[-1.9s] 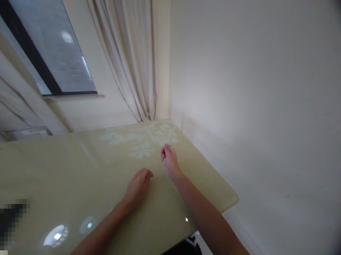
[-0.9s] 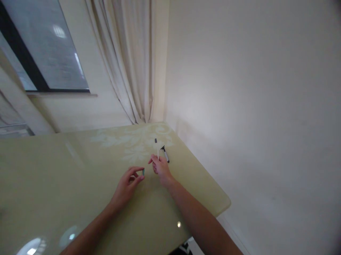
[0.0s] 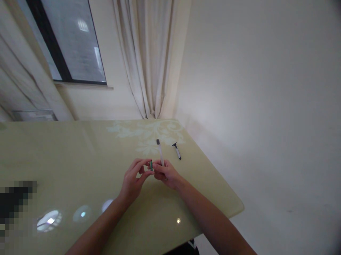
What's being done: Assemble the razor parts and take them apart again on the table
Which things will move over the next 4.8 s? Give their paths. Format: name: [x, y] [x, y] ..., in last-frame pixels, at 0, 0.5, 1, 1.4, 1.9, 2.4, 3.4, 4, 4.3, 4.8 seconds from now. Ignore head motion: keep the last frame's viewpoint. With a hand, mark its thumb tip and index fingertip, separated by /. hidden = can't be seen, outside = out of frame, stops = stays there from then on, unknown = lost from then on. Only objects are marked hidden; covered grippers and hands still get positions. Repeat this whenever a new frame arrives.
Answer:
green razor blade cartridge: [151, 166] [150, 167] [153, 167] [156, 169] [156, 172] [153, 166] [139, 157] stops
white toothbrush with dark bristles: [161, 154] [162, 153] [163, 152] [161, 152] [160, 154] [160, 154] [154, 158] [154, 157] [154, 157] [150, 162]
left hand: [152, 170]/[151, 161] [153, 170]/[146, 164] [152, 169]/[152, 167] [155, 172]/[154, 166] [156, 173]/[156, 163] [153, 170]/[153, 160] [141, 161]/[140, 153] stops
right hand: [153, 165]/[152, 169] [152, 165]/[153, 171] [154, 164]/[156, 167] [154, 165]/[156, 168] [152, 168]/[152, 170] [152, 164]/[154, 169] [155, 160]/[153, 163] stops

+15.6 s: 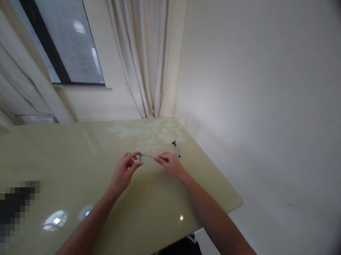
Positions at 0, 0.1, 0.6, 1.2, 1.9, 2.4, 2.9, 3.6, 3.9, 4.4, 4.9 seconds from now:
green razor blade cartridge: [140, 158] [141, 157] [140, 156] [141, 158] [140, 157] [141, 158] [140, 158] [141, 159] [139, 157] [161, 153] [162, 152]
white toothbrush with dark bristles: [152, 157] [153, 155] [152, 159] [151, 158] [153, 155] [152, 157] [155, 155] [153, 158] [153, 155] [175, 139] [177, 140]
left hand: [142, 161]/[141, 154] [142, 161]/[141, 154] [142, 161]/[141, 153] [142, 161]/[141, 153] [142, 161]/[141, 153] [142, 161]/[141, 154] [142, 162]/[141, 154] [143, 162]/[141, 154] [141, 161]/[140, 153] [162, 157]/[162, 152] [161, 155]/[162, 151]
right hand: [155, 159]/[156, 162] [155, 158]/[156, 162] [154, 161]/[154, 163] [155, 159]/[155, 162] [156, 158]/[156, 161] [155, 159]/[155, 160] [157, 158]/[157, 160] [155, 158]/[156, 161] [156, 157]/[158, 159] [177, 141]/[174, 144] [179, 141]/[176, 145]

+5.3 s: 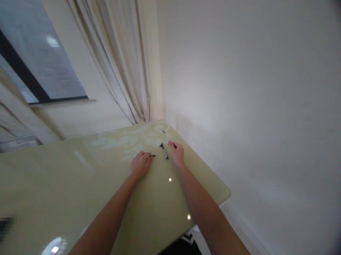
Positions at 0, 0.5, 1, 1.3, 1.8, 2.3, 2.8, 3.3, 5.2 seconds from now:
green razor blade cartridge: [152, 156] [160, 154] [157, 156] stops
white toothbrush with dark bristles: [169, 140] [172, 141] [174, 146] [175, 147] stops
left hand: [150, 156]/[151, 154] [157, 155]/[160, 153] [158, 158]/[161, 154] [157, 158]/[159, 152] [156, 157]/[157, 151] [156, 157]/[158, 151] [155, 156]/[155, 154] [157, 164]/[155, 162] [138, 175]/[141, 179]
right hand: [170, 141]/[167, 146] [173, 144]/[171, 147] [176, 148]/[175, 149] [178, 148]/[176, 150] [177, 149]/[176, 149] [177, 149]/[176, 149] [145, 161]/[145, 153] [132, 179]/[130, 173] [127, 179]/[122, 180]

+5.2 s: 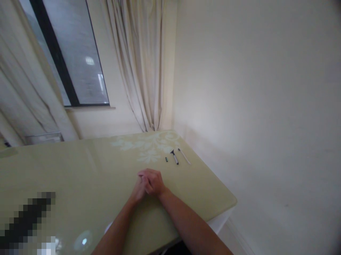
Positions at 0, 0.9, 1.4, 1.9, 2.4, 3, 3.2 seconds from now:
green razor blade cartridge: [166, 159] [166, 159] [166, 159] [166, 159] [164, 160] [117, 174] [117, 174]
black and silver razor handle: [175, 157] [175, 157] [175, 157] [176, 155] [176, 154] [131, 166] [130, 168]
left hand: [151, 175]/[152, 181] [151, 171]/[153, 175] [161, 173]/[160, 176] [166, 166]/[163, 158] [165, 163]/[164, 159] [118, 175]/[116, 172] [119, 175]/[117, 172]
right hand: [143, 177]/[137, 177] [169, 159]/[169, 155] [170, 156]/[171, 153] [175, 158]/[175, 156] [176, 159]/[175, 157] [131, 169]/[131, 164] [130, 167]/[133, 162]

